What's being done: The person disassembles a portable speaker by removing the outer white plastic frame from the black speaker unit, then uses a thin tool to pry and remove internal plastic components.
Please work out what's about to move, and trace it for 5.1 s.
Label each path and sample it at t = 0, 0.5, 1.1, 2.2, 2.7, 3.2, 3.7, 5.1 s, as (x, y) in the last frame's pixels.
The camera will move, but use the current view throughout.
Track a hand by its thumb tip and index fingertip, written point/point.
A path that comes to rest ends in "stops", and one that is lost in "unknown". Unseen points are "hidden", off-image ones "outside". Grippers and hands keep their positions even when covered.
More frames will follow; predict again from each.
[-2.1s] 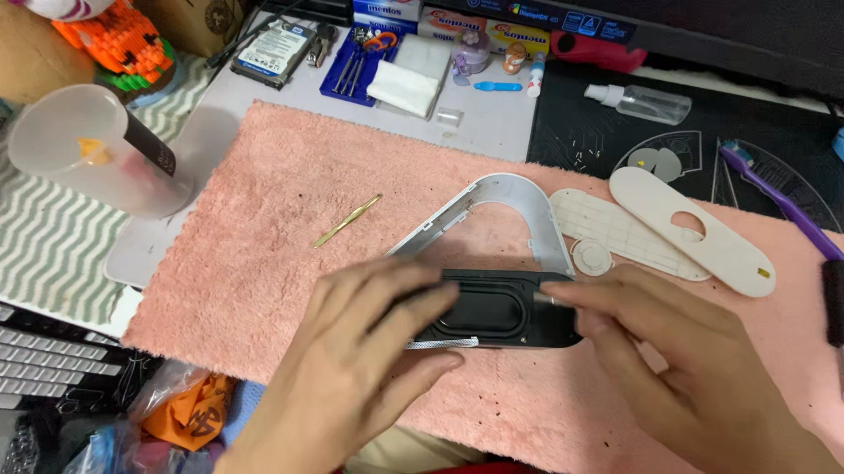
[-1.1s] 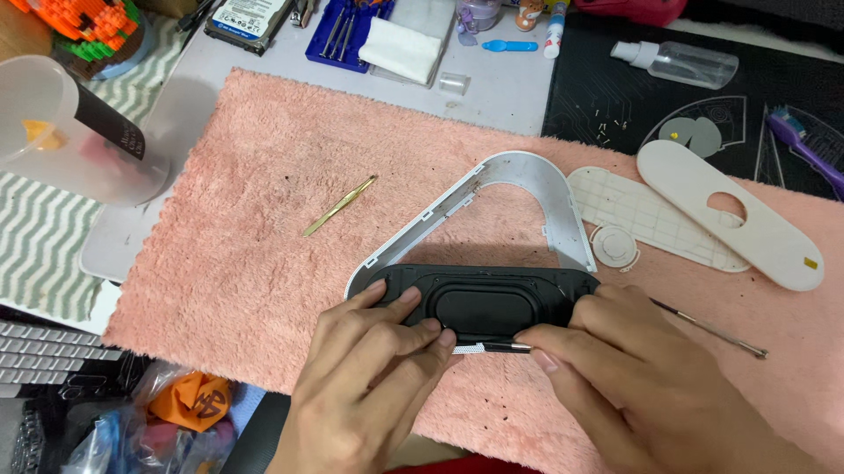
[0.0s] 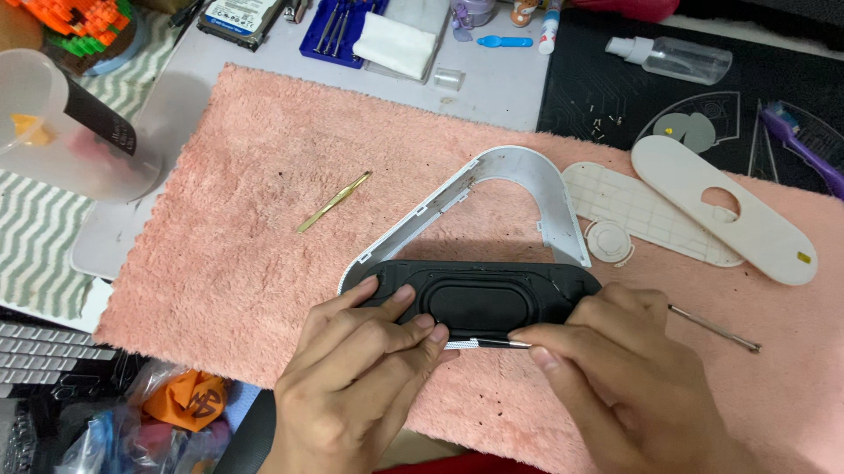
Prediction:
black speaker unit with green circuit board: (472, 302) (470, 302) (476, 303) (473, 304) (490, 296) (454, 293) (438, 308) (415, 350)
white curved plastic speaker frame: (422, 212) (422, 212) (418, 213) (430, 214) (426, 179) (370, 132) (359, 164) (286, 212)
thin metal precision screwdriver: (530, 345) (529, 342) (516, 363) hidden hidden outside stops
left hand: (444, 345)/(441, 346) (446, 351)/(447, 352) (443, 347)/(440, 347) (366, 276)/(365, 300) (348, 274)/(362, 244) (264, 252)/(267, 198) (247, 250)/(272, 203) (494, 397)/(438, 351)
right hand: (544, 352)/(514, 342) (549, 345)/(518, 340) (536, 354)/(508, 345) (540, 389)/(540, 260) (540, 350)/(581, 246) (516, 349)/(584, 246) (506, 359)/(568, 248) (545, 378)/(497, 337)

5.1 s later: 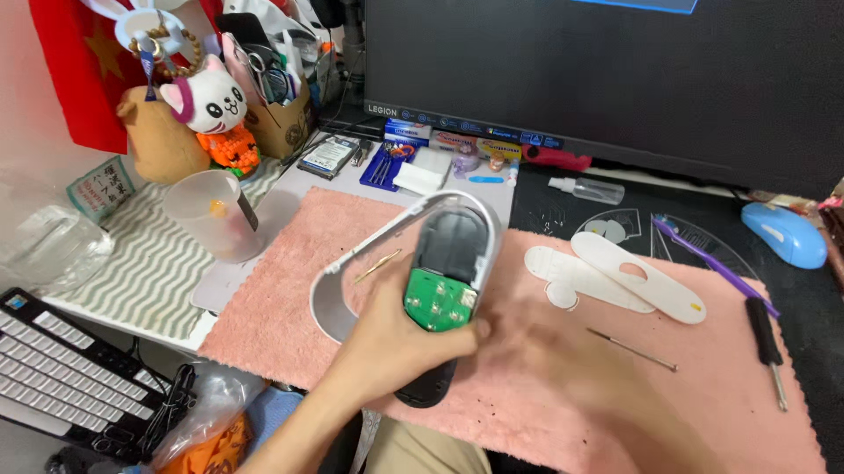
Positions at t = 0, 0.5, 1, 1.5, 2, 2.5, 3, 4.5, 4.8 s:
black speaker unit with green circuit board: (440, 303) (448, 343) (447, 347) (306, 269) (323, 263) stops
white curved plastic speaker frame: (389, 230) (438, 257) (472, 230) (563, 256) (513, 279) (480, 231) (457, 229) (441, 333) (456, 340)
left hand: (481, 327)/(452, 303) (481, 375)/(463, 296) (480, 378)/(461, 326) (346, 269)/(322, 249) (357, 236)/(328, 186) (415, 259)/(424, 244) (378, 239)/(396, 229) (448, 244)/(479, 269) (459, 254)/(489, 275)
right hand: (513, 343)/(485, 327) (516, 279)/(500, 261) (547, 243)/(534, 250) (639, 269)/(605, 323) (602, 283)/(554, 309) (564, 273)/(541, 255) (546, 294)/(515, 296) (524, 291)/(505, 260) (518, 265)/(523, 259)

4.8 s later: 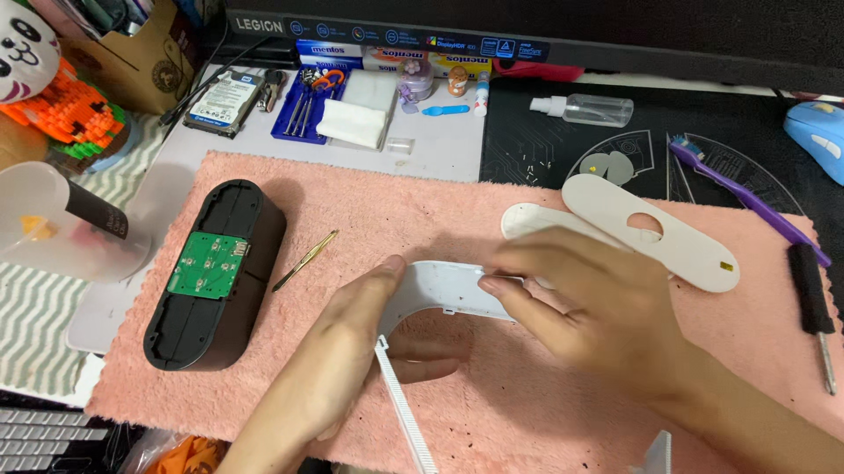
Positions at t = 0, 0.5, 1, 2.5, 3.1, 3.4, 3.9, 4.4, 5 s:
white curved plastic speaker frame: (402, 402) (420, 421) (420, 425) (441, 385) (462, 386) (444, 396) (500, 453) (578, 459) (578, 468)
left hand: (397, 262)/(449, 275) (405, 274)/(443, 302) (386, 254)/(430, 290) (256, 384)/(299, 261) (347, 403)/(362, 296) (334, 356)/(358, 281) (351, 383)/(341, 414) (340, 414)/(390, 456) (317, 425)/(381, 450)
right hand: (486, 274)/(493, 267) (488, 295)/(496, 285) (492, 290)/(472, 271) (582, 442)/(607, 314) (578, 438)/(606, 352) outside/(603, 356) outside/(641, 307) (710, 305)/(629, 244) (680, 315)/(626, 240)

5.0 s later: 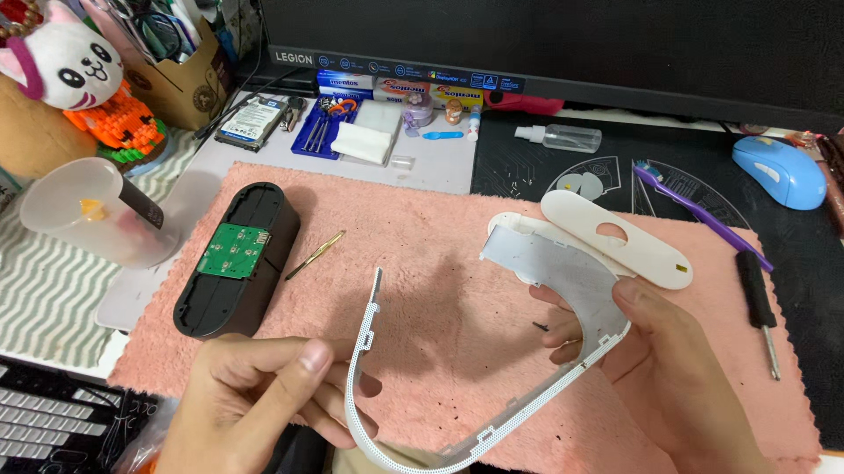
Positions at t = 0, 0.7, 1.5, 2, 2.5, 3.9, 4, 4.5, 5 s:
white curved plastic speaker frame: (534, 402) (528, 401) (431, 340) (462, 282) (472, 258) (409, 264) stops
gold tweezers: (315, 254) (315, 254) (315, 254) (315, 254) (315, 254) (315, 254) (315, 254) (334, 235) (538, 205)
left hand: (326, 350)/(374, 387) (311, 355)/(359, 355) (383, 357)/(404, 333) (419, 350)/(423, 343) (434, 355)/(447, 334) (373, 422)/(381, 382) (369, 429)/(379, 388) (384, 407)/(392, 368) (457, 411)/(484, 407)
right hand: (618, 285)/(581, 233) (610, 286)/(588, 230) (551, 318)/(518, 314) (528, 387)/(511, 315) (509, 337)/(505, 268) (368, 266)/(373, 264) (325, 239)/(377, 230) (364, 224)/(370, 228) (670, 190)/(678, 183)

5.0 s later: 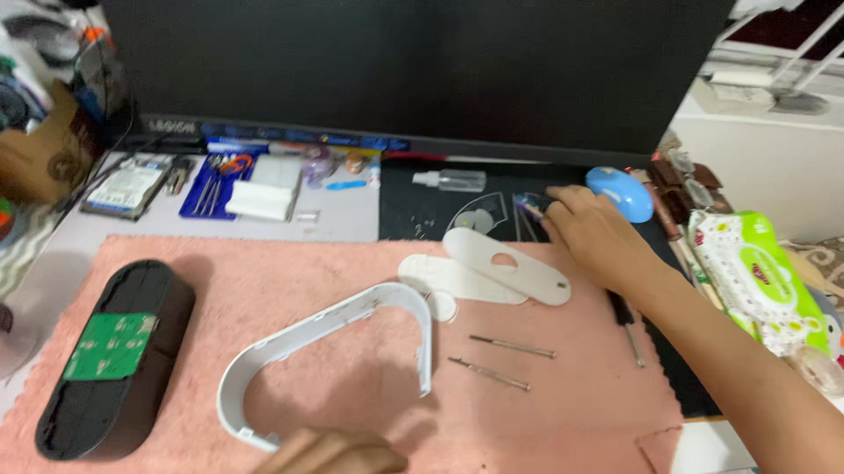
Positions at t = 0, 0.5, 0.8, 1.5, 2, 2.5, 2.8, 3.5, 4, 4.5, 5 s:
white curved plastic speaker frame: (323, 324) (331, 338) (322, 370) (367, 465) (358, 454) (346, 446) (349, 450) (354, 458) (351, 457) stops
gold tweezers: (440, 249) (581, 207) (522, 317) (449, 381) (436, 344) (417, 361) (411, 357) (432, 351) (436, 350) (432, 356) (431, 358)
left hand: outside/(410, 464) (347, 357)/(378, 328) (405, 359)/(435, 345) (366, 345)/(391, 322) (348, 348)/(383, 326) (349, 358)/(385, 322) (342, 357)/(382, 323) stops
right hand: (544, 224)/(550, 216) (582, 215)/(595, 213) (521, 308)/(518, 308) (438, 390)/(433, 374) (430, 352)/(409, 343) (412, 372)/(419, 372) (408, 368)/(399, 373) (407, 354)/(403, 350) (411, 354)/(418, 357) stops

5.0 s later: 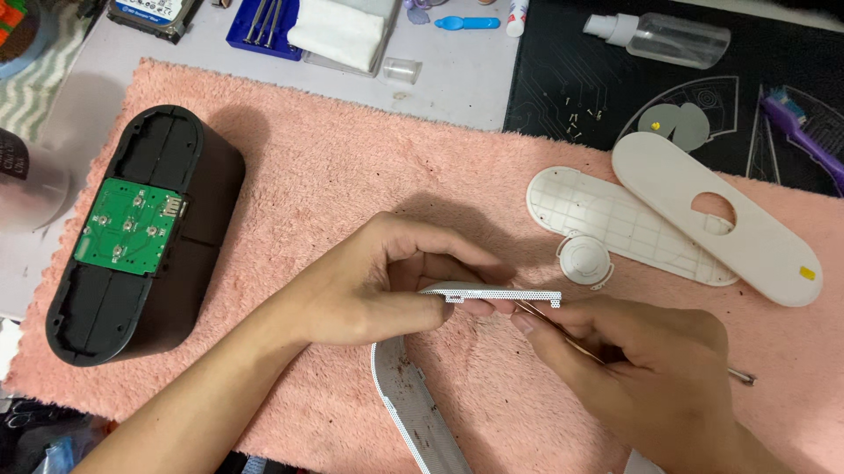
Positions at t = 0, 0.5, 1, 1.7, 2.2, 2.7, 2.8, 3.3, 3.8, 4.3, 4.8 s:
white curved plastic speaker frame: (425, 428) (425, 426) (426, 434) (425, 428) (425, 431) (424, 428) (423, 429) (421, 428) (427, 428) (432, 435) (428, 446)
gold tweezers: (564, 333) (535, 327) (533, 390) (515, 357) (516, 364) (512, 364) (515, 368) (530, 375) (517, 384) (541, 398) (553, 389)
left hand: (441, 316)/(511, 274) (445, 312)/(503, 278) (455, 315)/(507, 277) (446, 315)/(509, 277) (450, 315)/(509, 284) (447, 311)/(509, 292) (455, 312)/(513, 290) (440, 316)/(517, 289) (432, 327)/(508, 295) (435, 336)/(512, 300) (439, 338)/(511, 302)
right hand: (535, 318)/(536, 326) (518, 344)/(510, 327) (520, 354)/(533, 383) (499, 331)/(489, 331) (501, 320)/(474, 337) (498, 326)/(480, 342) (501, 325)/(471, 333) (503, 328)/(515, 376) (505, 338)/(463, 331) (520, 353)/(518, 380) (527, 347)/(533, 388)

